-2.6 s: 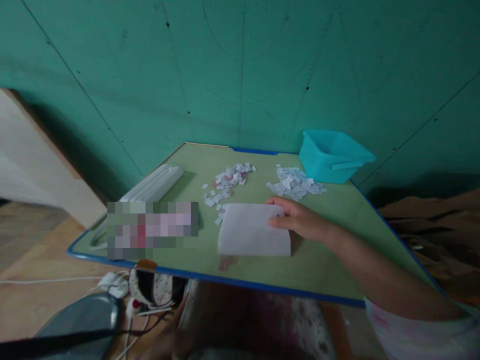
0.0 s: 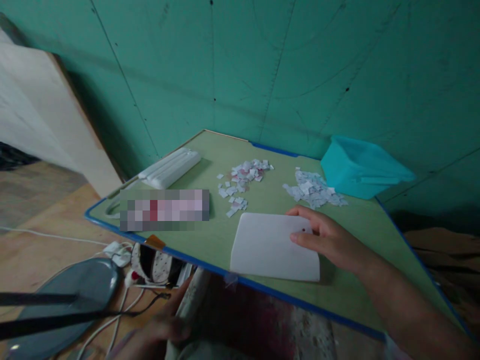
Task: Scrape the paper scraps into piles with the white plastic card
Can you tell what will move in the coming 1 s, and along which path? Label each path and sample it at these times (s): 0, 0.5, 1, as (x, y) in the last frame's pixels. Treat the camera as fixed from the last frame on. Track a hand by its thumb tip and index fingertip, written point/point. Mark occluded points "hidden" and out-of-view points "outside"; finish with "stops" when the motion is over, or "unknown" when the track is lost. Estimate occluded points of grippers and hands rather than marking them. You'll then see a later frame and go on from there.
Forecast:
white plastic card: (275, 247) (289, 240) (282, 249)
right hand: (287, 238)/(283, 227) (299, 230)/(296, 218) (293, 238)/(291, 225)

